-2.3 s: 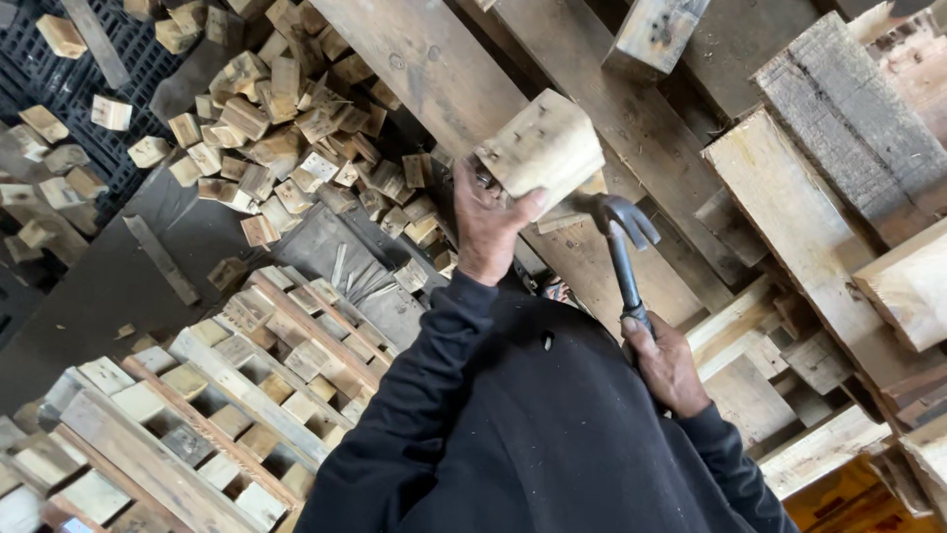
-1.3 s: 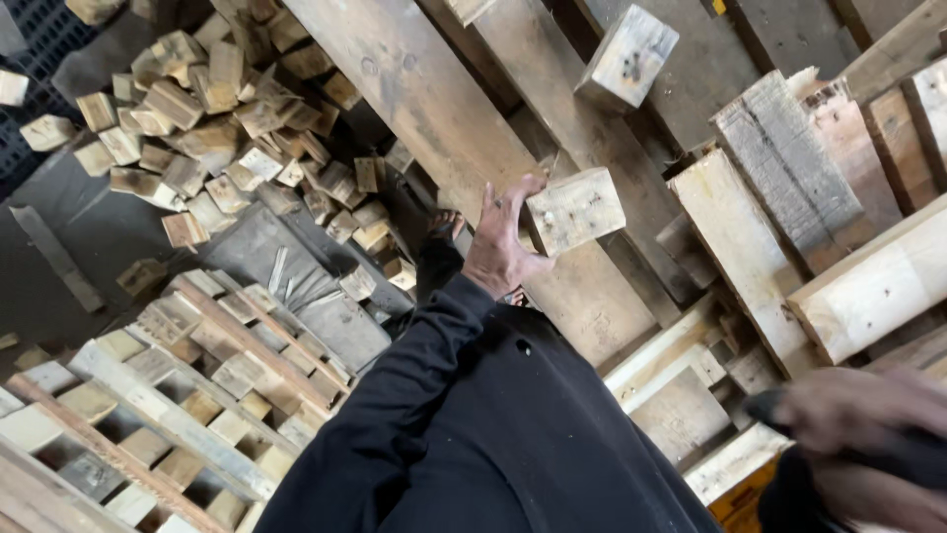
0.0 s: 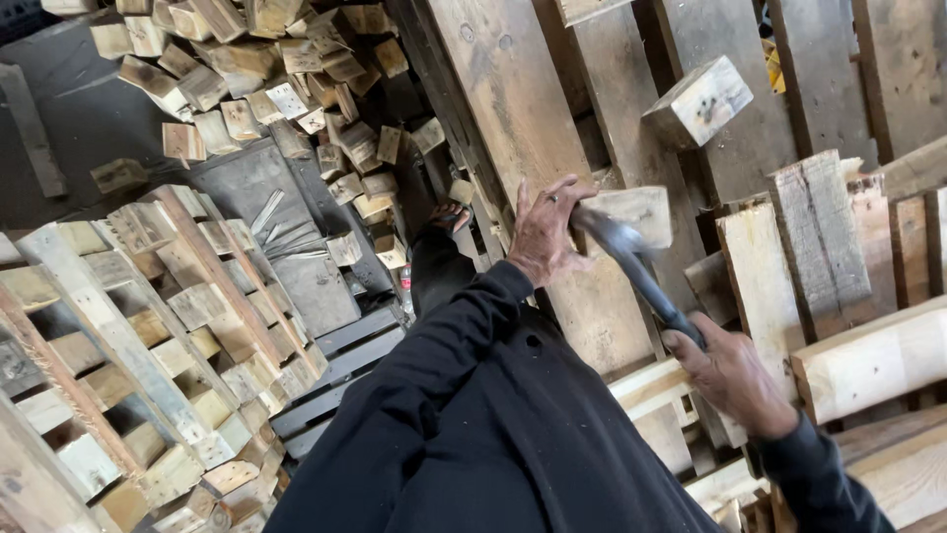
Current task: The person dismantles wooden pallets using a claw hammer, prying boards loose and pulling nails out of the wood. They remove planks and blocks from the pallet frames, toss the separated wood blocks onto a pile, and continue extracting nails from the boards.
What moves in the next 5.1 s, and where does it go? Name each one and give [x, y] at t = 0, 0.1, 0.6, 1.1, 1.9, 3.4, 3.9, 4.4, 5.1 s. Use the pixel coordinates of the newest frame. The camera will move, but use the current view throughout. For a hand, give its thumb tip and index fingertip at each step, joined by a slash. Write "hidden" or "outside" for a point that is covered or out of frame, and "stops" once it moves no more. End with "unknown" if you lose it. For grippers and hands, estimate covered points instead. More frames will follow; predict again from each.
claw hammer: [645, 284] [687, 269] [681, 278] [672, 282] [815, 478] [797, 399] [692, 333] [612, 360] [648, 386]
pale wooden block: [629, 219] [620, 215] [622, 215] [621, 218] [610, 208] [621, 227] [620, 192] [607, 250] [598, 279]
left hand: [599, 268]/[594, 188] [605, 261]/[601, 183] [603, 265]/[598, 187] [605, 261]/[599, 190] [583, 255]/[564, 186] [583, 272]/[574, 205] [596, 237]/[569, 177] [566, 239]/[559, 234] [568, 330]/[555, 245]
right hand: [695, 332]/[698, 329] [695, 325]/[696, 342] [705, 344]/[695, 346] [675, 346]/[669, 364] [843, 507]/[798, 427] [702, 419]/[693, 389] [658, 379]/[632, 376] [603, 397]/[586, 398] [635, 422]/[618, 419]

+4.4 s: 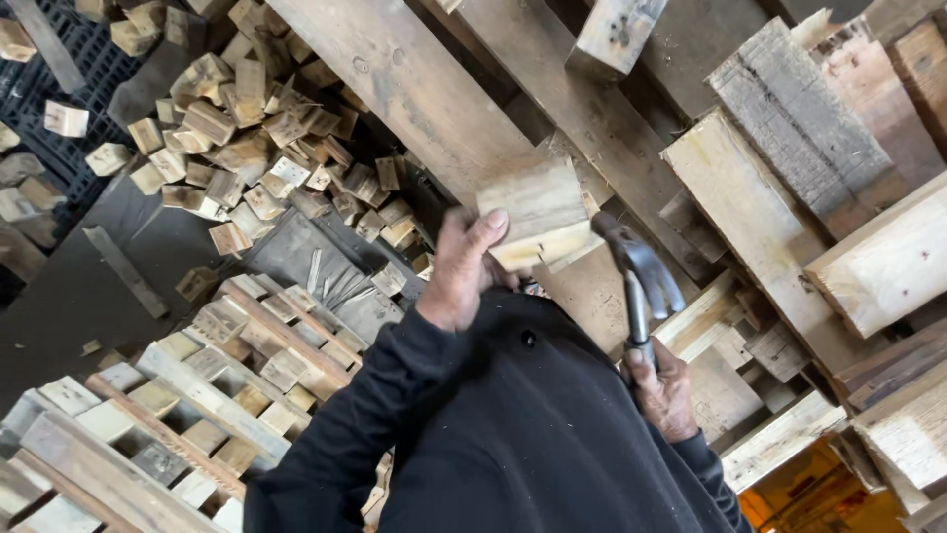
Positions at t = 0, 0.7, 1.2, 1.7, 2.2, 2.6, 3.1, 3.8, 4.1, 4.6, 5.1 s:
claw hammer: [636, 308] [679, 326] [855, 477] [875, 473] [908, 497] [752, 290] [661, 309] [618, 345] [602, 252] [567, 31] [501, 13]
pale wooden block: [533, 215] [557, 241] [586, 224] [591, 220] [596, 220] [610, 215] [600, 213] [500, 115] [496, 170] [480, 134] [500, 177]
left hand: [489, 218]/[507, 208] [560, 298]/[513, 218] [580, 263]/[545, 200] [581, 267]/[550, 200] [585, 268]/[554, 201] [594, 268]/[562, 200] [580, 259]/[551, 196] [486, 172]/[463, 114] [440, 167]/[485, 111] [560, 46]/[572, 48] [463, 216]/[513, 149]
right hand: [634, 351]/[624, 354] [671, 369]/[658, 369] [861, 493]/[838, 462] [865, 473]/[841, 437] outside/[882, 461] [727, 359]/[705, 362] [653, 364]/[642, 366] [599, 381]/[597, 394] [573, 302]/[574, 299] [518, 63]/[556, 28] [571, 309]/[595, 247]

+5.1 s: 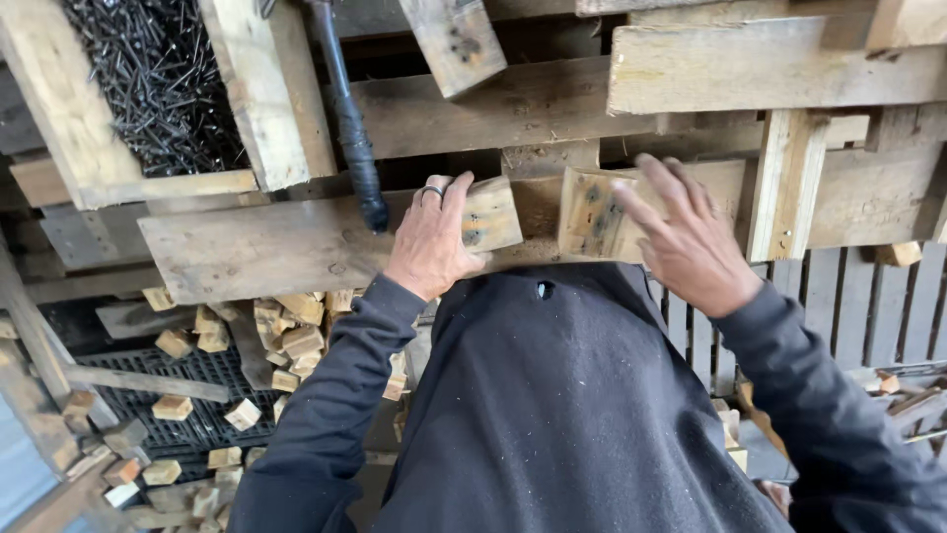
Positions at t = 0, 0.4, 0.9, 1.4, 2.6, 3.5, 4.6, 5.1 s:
pale wooden block: [482, 216] [487, 225] [505, 231] [480, 217] [487, 218] [502, 239] [522, 240] [560, 265]
stained wooden block: [599, 215] [578, 207] [565, 223] [567, 217] [567, 217] [699, 237] [693, 230] [701, 241]
grey wooden block: [454, 41] [454, 41] [454, 41] [441, 31] [647, 210] [892, 222] [904, 219] [904, 219]
left hand: [488, 260]/[466, 174] [489, 262]/[479, 198] [531, 271]/[528, 181] [536, 237]/[550, 182] [534, 264]/[538, 191] [693, 274]/[719, 203] [517, 276]/[516, 211] [868, 50]/outside
right hand: [647, 232]/[614, 172] [580, 231]/[585, 173] [561, 262]/[573, 176] [455, 66]/outside [665, 243]/[649, 179] [894, 262]/[924, 192] [720, 261]/[685, 209] [689, 272]/[699, 208]

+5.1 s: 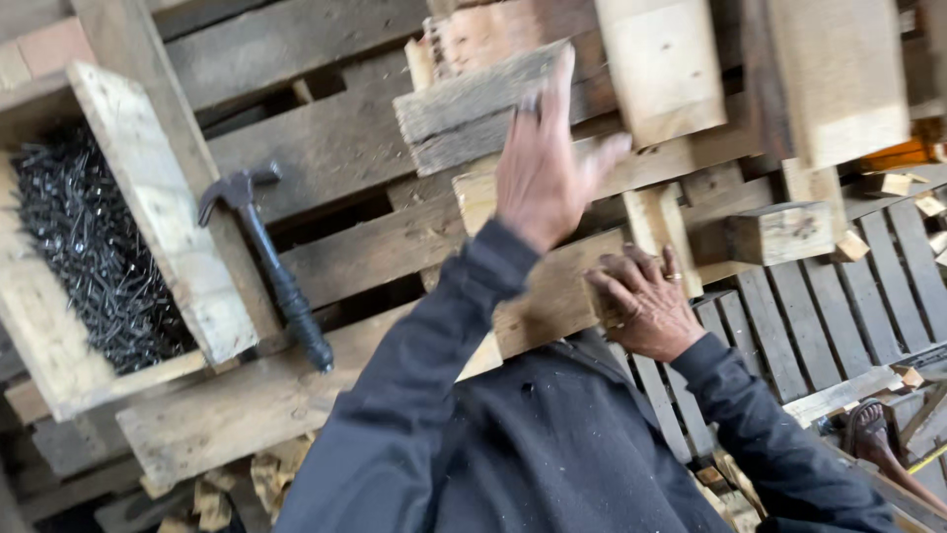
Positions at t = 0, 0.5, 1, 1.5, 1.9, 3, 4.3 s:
stained wooden block: [610, 296] [607, 288] [646, 289] hidden hidden hidden hidden
grey wooden block: [781, 232] [781, 232] [781, 232] [781, 232] [781, 238] [781, 254] hidden
pale wooden plank: [660, 67] outside [482, 87] [666, 316] [660, 293] [738, 279] [644, 271]
left hand: [625, 149]/[555, 54] outside [432, 164]/[408, 167] [562, 321]/[554, 301] [563, 303]/[551, 260] [755, 300]/[777, 217] [501, 264]/[492, 244]
right hand: [608, 326]/[591, 272] [601, 320]/[582, 266] [672, 306]/[669, 242] [804, 312]/[813, 290] [737, 318]/[803, 274] [744, 289]/[749, 235] unknown

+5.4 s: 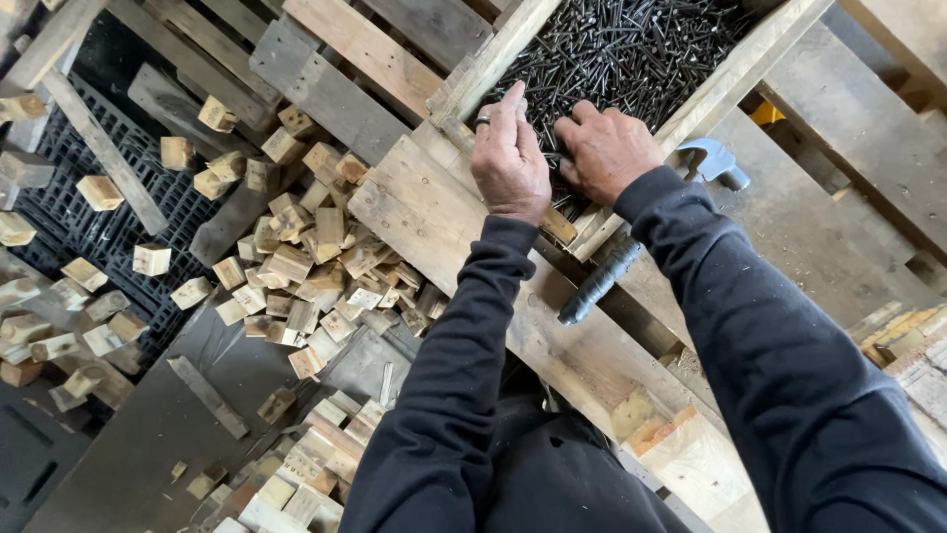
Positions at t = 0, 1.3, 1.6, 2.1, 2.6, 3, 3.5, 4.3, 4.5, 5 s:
claw hammer: [633, 241] [633, 241] [633, 241] [633, 241] [645, 235] [629, 247] outside outside outside outside
handful of nails: hidden [544, 117] [526, 108] [623, 155] [590, 252] [509, 398] [652, 519] outside outside outside
left hand: [520, 101]/[518, 70] [524, 28]/[553, 36] [499, 24]/[525, 27] [605, 112]/[631, 114] [587, 223]/[593, 223] [516, 387]/[524, 382] [644, 514]/[638, 510] outside outside outside
right hand: [554, 156]/[563, 124] [568, 141]/[564, 128] [570, 118]/[566, 112] [698, 127]/[698, 119] [620, 265]/[626, 271] [592, 279]/[616, 273] outside outside outside outside

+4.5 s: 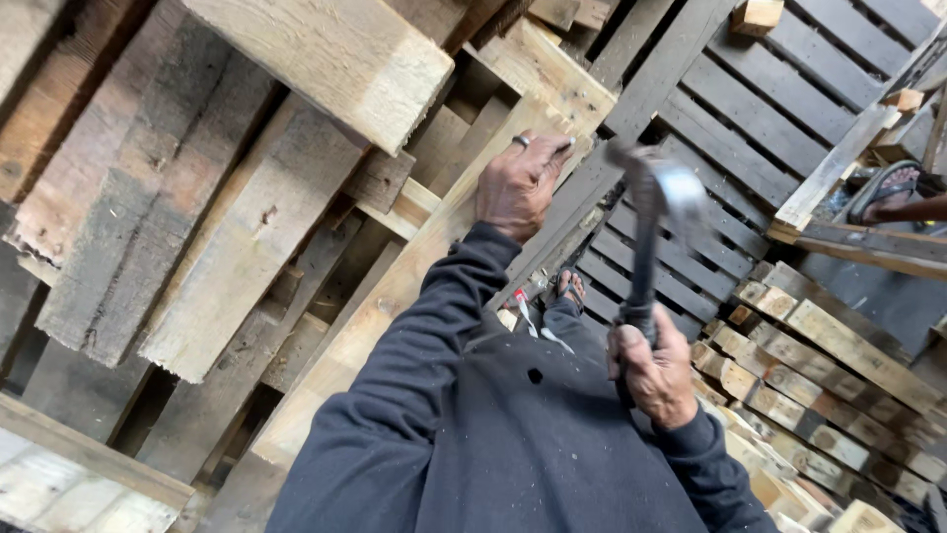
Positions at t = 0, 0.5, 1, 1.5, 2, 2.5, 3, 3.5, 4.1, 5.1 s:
claw hammer: [645, 259] [816, 285] [903, 416] [768, 280] [685, 198] [596, 214] [591, 224] [602, 243] [627, 240] [596, 234]
handful of nails: [556, 151] [538, 152] [498, 116] [493, 115] [479, 112] [467, 102] [482, 136] [502, 148] [522, 147] [444, 131]
left hand: [565, 154]/[565, 137] [548, 141]/[549, 112] [509, 120]/[505, 99] [502, 119]/[484, 83] [488, 100]/[491, 102] [472, 90]/[471, 106] [490, 132]/[493, 137] [523, 148]/[516, 142] [534, 151]/[528, 146] [456, 137]/[445, 117]
right hand: [621, 328]/[619, 318] [716, 350]/[693, 318] [901, 423]/[840, 391] [923, 411]/[864, 387] [662, 276]/[658, 280] [609, 279]/[604, 277] [600, 287]/[598, 283] [606, 302]/[604, 303] [617, 306]/[618, 300] [633, 266]/[626, 283]

